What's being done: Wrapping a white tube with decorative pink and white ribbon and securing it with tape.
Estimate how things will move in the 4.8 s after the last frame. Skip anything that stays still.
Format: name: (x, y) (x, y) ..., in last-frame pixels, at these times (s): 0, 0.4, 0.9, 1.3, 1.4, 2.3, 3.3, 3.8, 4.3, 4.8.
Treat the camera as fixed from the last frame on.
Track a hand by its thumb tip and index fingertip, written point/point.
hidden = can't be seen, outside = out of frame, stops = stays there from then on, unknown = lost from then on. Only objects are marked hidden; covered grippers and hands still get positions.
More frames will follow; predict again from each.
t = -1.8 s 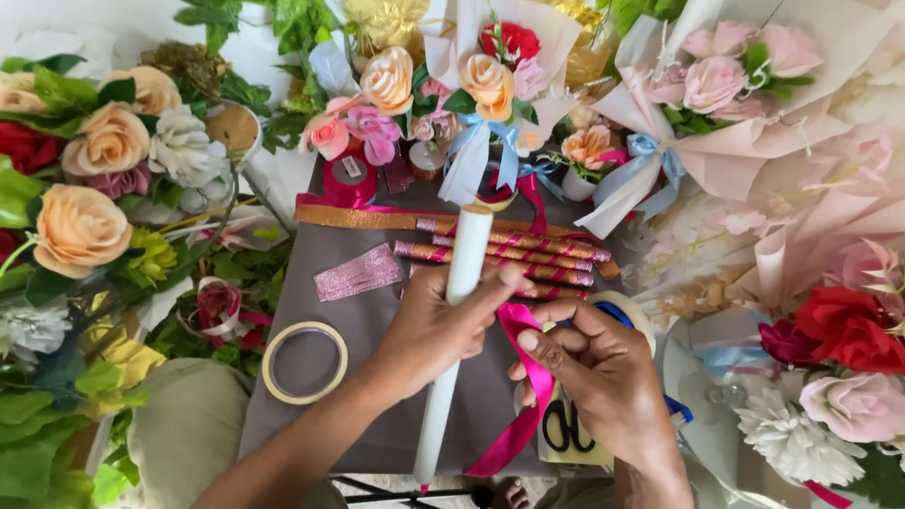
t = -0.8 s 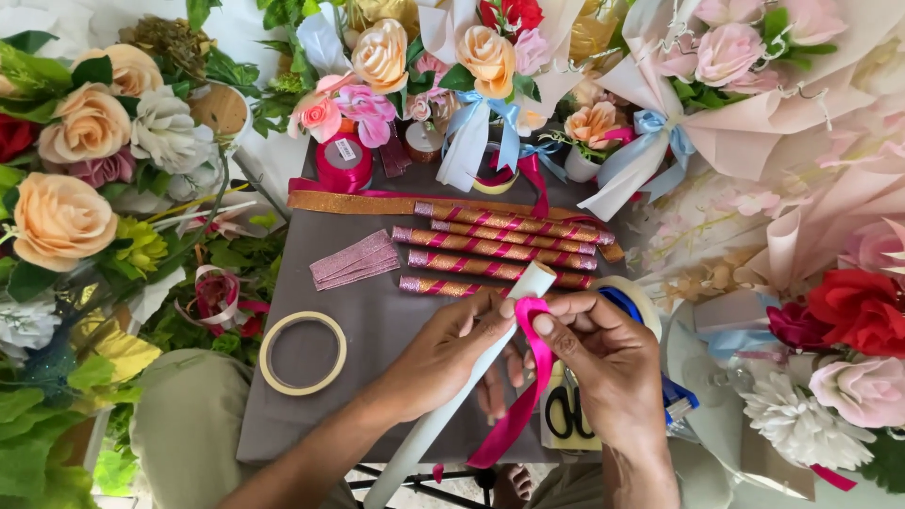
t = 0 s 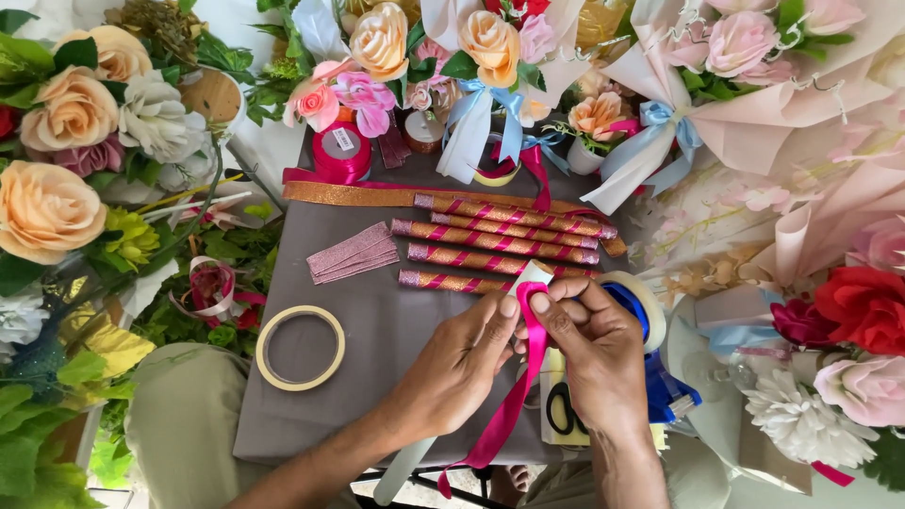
white tube: (460, 379) (455, 382) (455, 381) (452, 379) (448, 382) (442, 351) (466, 346) (457, 350) (440, 363) (423, 353)
pink satin ribbon strip: (520, 387) (517, 391) (511, 387) (517, 382) (518, 379) (518, 369) (528, 373) (524, 373) (517, 376) (498, 369)
left hand: (512, 308)/(527, 329) (515, 312)/(528, 321) (516, 312)/(518, 311) (518, 309)/(526, 309) (516, 305)/(516, 334) (521, 306)/(526, 326) (536, 320)/(508, 357) (537, 321)/(507, 361) (539, 337)/(515, 357) (519, 325)/(505, 334)
right hand: (542, 302)/(541, 299) (535, 306)/(537, 309) (534, 309)/(537, 311) (532, 304)/(534, 307) (533, 304)/(535, 310) (672, 390)/(670, 383) (668, 422)/(664, 416) (670, 421)/(667, 414) (674, 420)/(679, 405) (552, 323)/(559, 312)

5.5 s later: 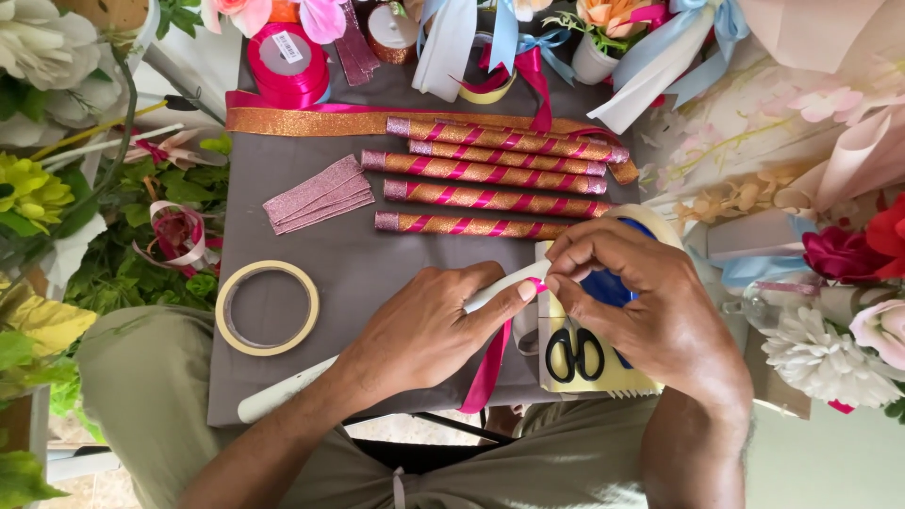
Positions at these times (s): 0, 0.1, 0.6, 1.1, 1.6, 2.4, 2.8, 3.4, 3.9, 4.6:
white tube: (400, 336) (400, 337) (400, 338) (392, 347) (387, 346) (431, 353) (438, 362) (440, 367) (479, 357) (471, 344)
pink satin ribbon strip: (492, 353) (492, 354) (495, 355) (493, 360) (491, 361) (512, 336) (532, 338) (536, 340) (578, 334) (551, 319)
left hand: (510, 312)/(527, 292) (509, 311)/(526, 292) (501, 316)/(538, 280) (487, 315)/(521, 279) (487, 315)/(523, 275) (496, 239)/(480, 314) (499, 222)/(489, 312) (493, 223)/(481, 315) (521, 252)/(530, 338) (525, 225)/(510, 320)
right hand: (553, 294)/(558, 278) (551, 294)/(559, 277) (548, 295)/(557, 278) (552, 270)/(539, 260) (551, 288)/(540, 259) (512, 286)/(512, 277) (513, 274)/(517, 291) (511, 277)/(513, 278) (552, 280)/(539, 266) (535, 257)/(531, 249)

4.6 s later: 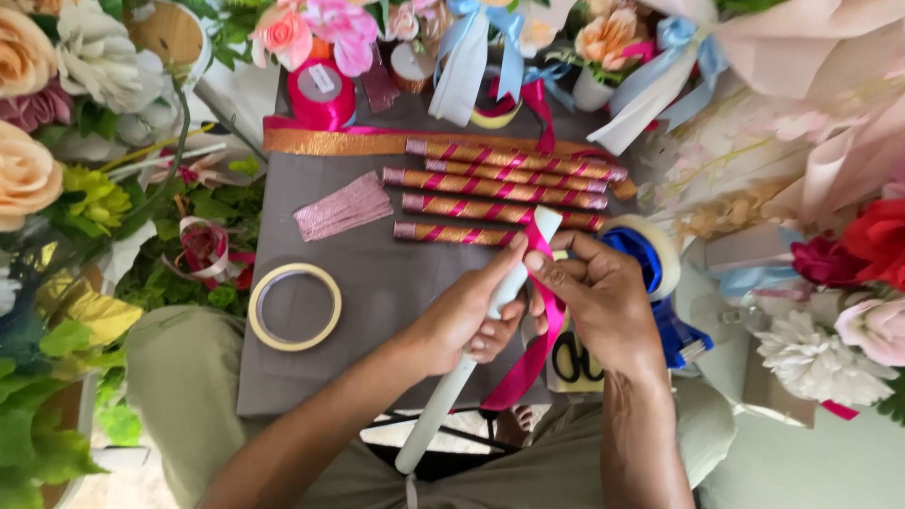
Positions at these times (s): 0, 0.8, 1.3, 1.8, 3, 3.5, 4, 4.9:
white tube: (478, 339) (470, 330) (469, 341) (490, 326) (475, 329) (473, 334) (496, 322) (479, 316)
left hand: (525, 230)/(513, 318) (491, 215)/(484, 298) (498, 224)/(481, 310) (521, 252)/(527, 322) (487, 222)/(486, 306) (488, 225)/(478, 312) (514, 251)/(524, 324) (491, 221)/(487, 303)
right hand: (536, 261)/(532, 255) (528, 257)/(530, 271) (526, 270)/(518, 267) (542, 265)/(532, 265) (519, 264)/(518, 283) (518, 275)/(511, 263) (544, 268)/(536, 263) (522, 264)/(522, 278)

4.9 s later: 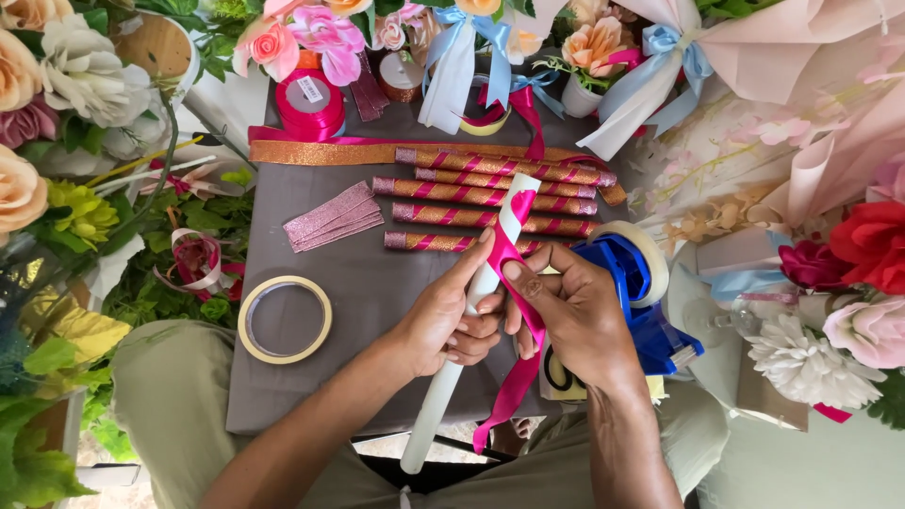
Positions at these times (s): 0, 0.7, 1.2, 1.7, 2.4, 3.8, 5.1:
white tube: (470, 320) (472, 330) (484, 310) (476, 302) (487, 311) (481, 296) (480, 273)
pink satin ribbon strip: (529, 311) (531, 311) (533, 305) (523, 295) (529, 297) (520, 298) (516, 286)
left hand: (479, 224)/(477, 306) (482, 233)/(485, 317) (500, 249)/(491, 328) (483, 227)/(479, 306) (493, 235)/(498, 324) (475, 229)/(471, 312) (484, 225)/(480, 303)
right hand: (512, 267)/(512, 281) (515, 274)/(507, 270) (520, 266)/(512, 263) (516, 266)/(514, 276) (518, 269)/(511, 265) (510, 271)/(502, 264) (512, 260)/(509, 276)

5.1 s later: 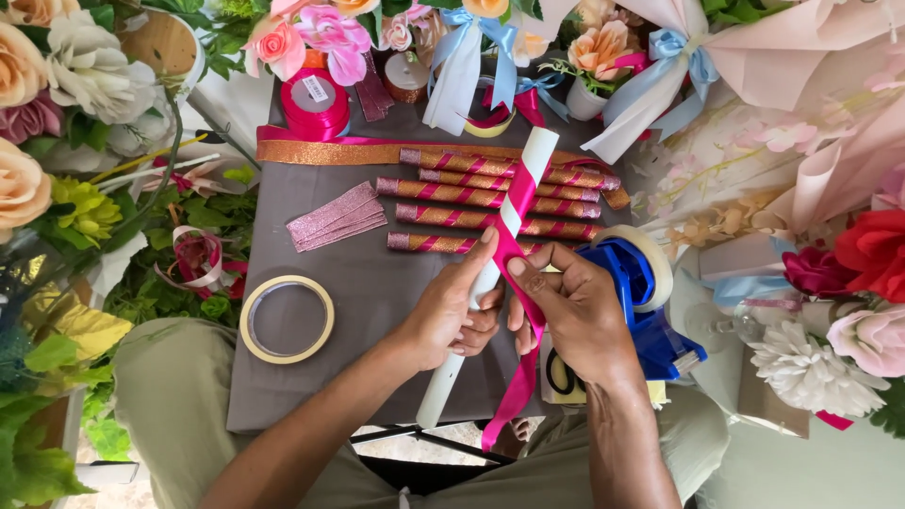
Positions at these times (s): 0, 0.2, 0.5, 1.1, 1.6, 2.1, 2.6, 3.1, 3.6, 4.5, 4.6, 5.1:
white tube: (485, 276) (488, 282) (491, 286) (507, 275) (488, 263) (497, 268) (508, 263) (495, 253) (494, 253) (513, 247) (511, 247) (498, 238)
pink satin ribbon strip: (520, 288) (520, 290) (521, 298) (530, 291) (516, 282) (514, 286) (521, 283) (513, 276) (509, 272) (519, 268) (518, 268) (505, 257)
left hand: (489, 227)/(484, 305) (486, 226)/(481, 306) (484, 229)/(478, 313) (507, 252)/(499, 324) (484, 228)/(480, 303) (483, 228)/(479, 308) (497, 235)/(503, 317) (485, 236)/(484, 309) (479, 220)/(478, 300) (498, 249)/(494, 318) (496, 247)/(493, 317) (484, 222)/(483, 301)

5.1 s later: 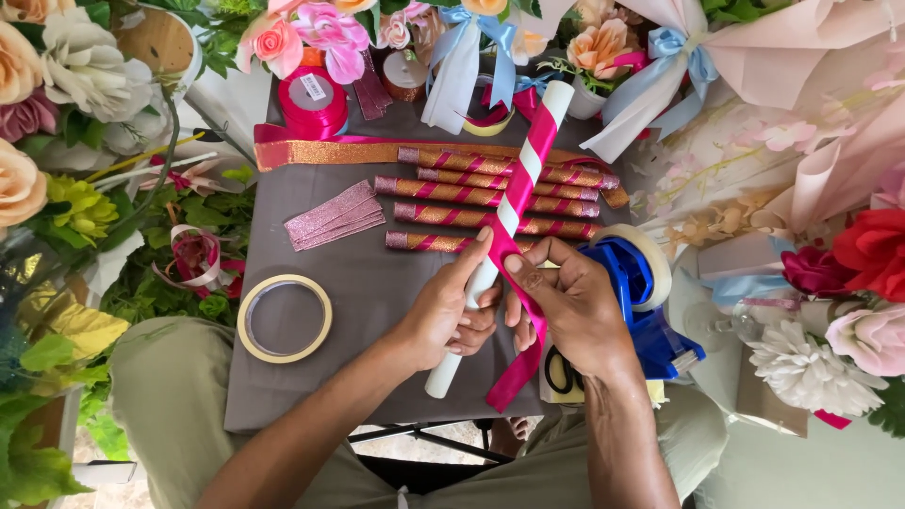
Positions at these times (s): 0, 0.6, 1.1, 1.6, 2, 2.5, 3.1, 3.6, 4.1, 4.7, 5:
white tube: (498, 238) (509, 247) (518, 238) (501, 226) (511, 230) (528, 221) (500, 211) (502, 214) (513, 222) (518, 209) (496, 197)
pink satin ribbon strip: (505, 257) (505, 261) (517, 245) (499, 247) (502, 250) (518, 240) (498, 240) (498, 239) (503, 241) (520, 208) (499, 190)
left hand: (483, 222)/(482, 301) (483, 228)/(478, 309) (500, 245)/(499, 318) (478, 225)/(480, 300) (479, 224)/(479, 304) (503, 238)/(502, 309) (480, 221)/(485, 295) (481, 221)/(480, 298) (479, 220)/(476, 304) (490, 238)/(489, 309) (468, 214)/(471, 290)
right hand: (514, 258)/(513, 273) (510, 269)/(503, 266) (518, 260)/(511, 261) (508, 261)/(504, 274) (506, 263)/(504, 271) (517, 260)/(506, 261) (508, 258)/(501, 266) (504, 257)/(503, 272) (504, 265)/(492, 267) (505, 255)/(497, 261) (503, 258)/(499, 271)

